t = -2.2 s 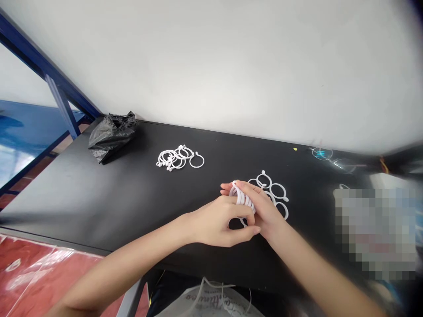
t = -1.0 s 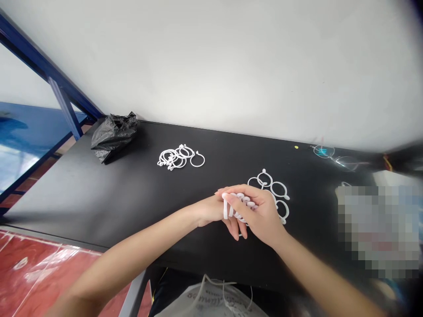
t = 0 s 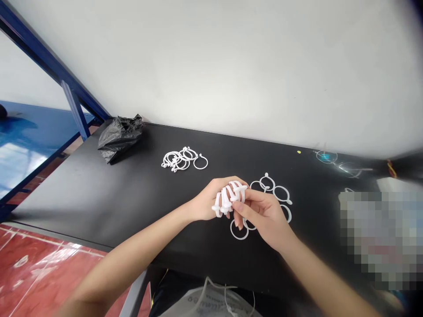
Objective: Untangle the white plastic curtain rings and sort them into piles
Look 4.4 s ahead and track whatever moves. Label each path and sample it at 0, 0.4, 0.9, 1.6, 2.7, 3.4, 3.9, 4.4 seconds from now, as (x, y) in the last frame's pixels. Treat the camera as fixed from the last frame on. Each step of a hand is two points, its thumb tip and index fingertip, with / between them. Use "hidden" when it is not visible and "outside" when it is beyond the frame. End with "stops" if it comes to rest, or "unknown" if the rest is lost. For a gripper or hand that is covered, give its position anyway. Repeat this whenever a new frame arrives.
bunch of white curtain rings: (229, 197) (227, 203) (227, 200) (231, 201) (231, 198) (235, 197) (238, 196) (237, 200)
left hand: (248, 205)/(250, 194) (251, 195)/(257, 195) (251, 197)/(258, 194) (235, 200)/(241, 195) (221, 191)/(222, 198) (232, 198)/(229, 202) (238, 203)/(238, 206) (236, 209)/(224, 219)
right hand: (231, 203)/(229, 211) (232, 214)/(232, 229) (231, 211)/(229, 219) (228, 205)/(230, 214) (234, 195)/(232, 205) (229, 207)/(227, 211) (228, 207)/(230, 214) (230, 216)/(227, 223)

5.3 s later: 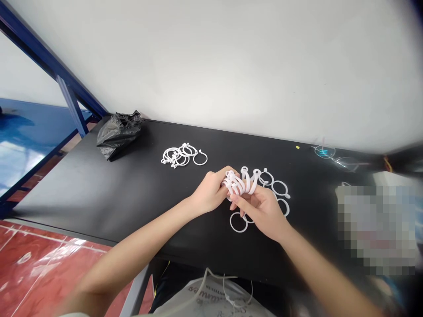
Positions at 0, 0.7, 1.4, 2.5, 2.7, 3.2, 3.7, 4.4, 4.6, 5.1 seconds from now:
bunch of white curtain rings: (241, 183) (240, 189) (202, 156) (200, 163) stops
bunch of white curtain rings: hidden hidden hidden (261, 203) (257, 204) (245, 196) (239, 191) (233, 173) (230, 174) (241, 184)
white curtain ring: hidden hidden (267, 222) (267, 222) (267, 222) (267, 222) (267, 222) (283, 234) (285, 237) (285, 237)
left hand: (231, 184)/(238, 184) (237, 189)/(224, 204) (239, 214)/(221, 216) (241, 218)/(254, 206) (242, 205)/(245, 203) (231, 189)/(236, 186) (238, 197)/(242, 181) (237, 174)/(233, 170) (236, 171)/(235, 170) (252, 187)/(248, 181)
right hand: (230, 197)/(228, 193) (231, 201)/(230, 209) (201, 164)/(206, 167) (279, 200)/(272, 190) (273, 201)/(267, 198) (263, 195)/(258, 189) (248, 192)/(245, 193) (249, 191)/(250, 192) (254, 185)/(255, 185) (253, 190)/(253, 180)

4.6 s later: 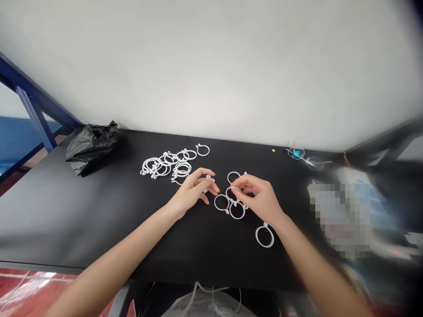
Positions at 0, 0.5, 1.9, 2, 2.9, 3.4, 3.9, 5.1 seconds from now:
bunch of white curtain rings: (210, 180) (219, 189) (210, 184) (210, 182) (214, 194) (205, 183) (208, 188) (223, 212)
white curtain ring: (203, 150) (203, 150) (203, 150) (203, 150) (200, 153) (199, 159) stops
left hand: (215, 177)/(214, 176) (229, 192)/(226, 186) (215, 178)/(216, 170) (214, 176)/(217, 171) (222, 185)/(222, 186) (196, 161)/(212, 162) (207, 169)/(218, 170) (239, 253)/(247, 237)
right hand: (233, 189)/(233, 189) (229, 195)/(230, 186) (222, 200)/(223, 194) (223, 197)/(224, 200) (210, 164)/(197, 158) (235, 205)/(232, 190) (233, 190)/(232, 188) (224, 230)/(213, 208)

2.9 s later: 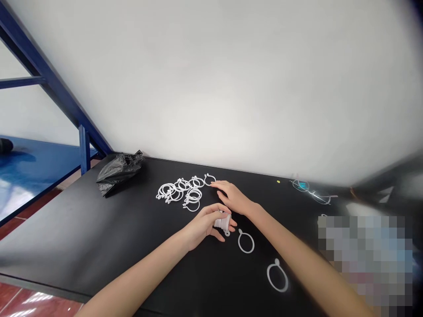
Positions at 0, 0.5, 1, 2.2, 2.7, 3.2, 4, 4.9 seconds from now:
bunch of white curtain rings: (223, 221) (215, 210) (217, 215) (232, 239) (237, 244) (237, 246) (238, 232) (237, 229)
left hand: (230, 213)/(230, 214) (208, 189)/(222, 190) (218, 196)/(226, 198) (249, 285)/(256, 268) (254, 296)/(253, 291) (256, 291)/(256, 293) (243, 252)/(216, 248) (230, 239)/(238, 218)
right hand: (218, 191)/(207, 185) (243, 235)/(240, 218) (240, 218)/(240, 217) (234, 255)/(223, 235) (227, 252)/(221, 236) (231, 238)/(225, 233) (239, 240)/(240, 247) (234, 240)/(239, 215)

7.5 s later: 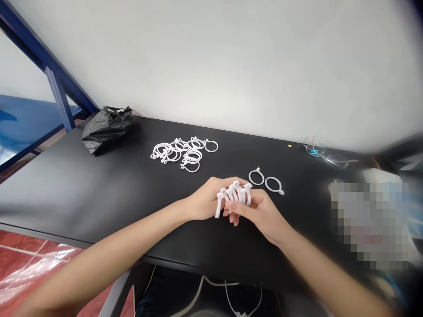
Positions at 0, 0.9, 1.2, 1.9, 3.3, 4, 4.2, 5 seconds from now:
bunch of white curtain rings: (233, 196) (227, 194) (225, 197) (224, 195) (232, 196) stops
left hand: (240, 201)/(251, 191) (225, 194)/(230, 191) (227, 196)/(231, 197) (230, 201)/(233, 197) (233, 204)/(237, 197) (230, 207)/(225, 206) (227, 200)/(225, 200) (224, 199)/(212, 204)
right hand: (224, 202)/(225, 212) (242, 186)/(238, 206) (232, 197)/(229, 206) (228, 207)/(229, 218) (228, 197)/(226, 215) (228, 209)/(230, 224) (229, 201)/(226, 216) (234, 201)/(232, 222)

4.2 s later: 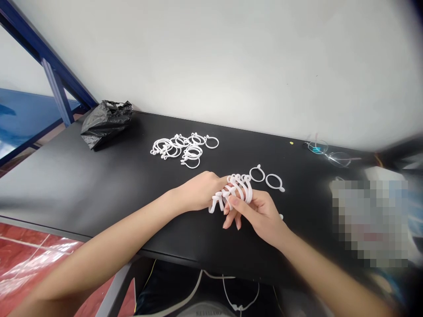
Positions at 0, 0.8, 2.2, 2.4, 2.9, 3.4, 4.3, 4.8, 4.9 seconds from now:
bunch of white curtain rings: (232, 193) (233, 194) (238, 190) (238, 191) (248, 182) (257, 186) (211, 135) (188, 144) (188, 145)
left hand: (227, 196)/(226, 196) (224, 195)/(212, 200) (234, 194)/(240, 179) (228, 195)/(239, 182) (229, 184)/(218, 192) (233, 180)/(224, 199) (238, 185)/(227, 196) (236, 181)/(225, 190) (233, 176)/(224, 186)
right hand: (229, 197)/(226, 212) (235, 198)/(232, 218) (215, 215)/(222, 208) (223, 202)/(226, 218) (236, 185)/(238, 206) (241, 192)/(238, 212) (208, 148)/(219, 154) (190, 144)/(187, 139) (193, 142)/(191, 137)

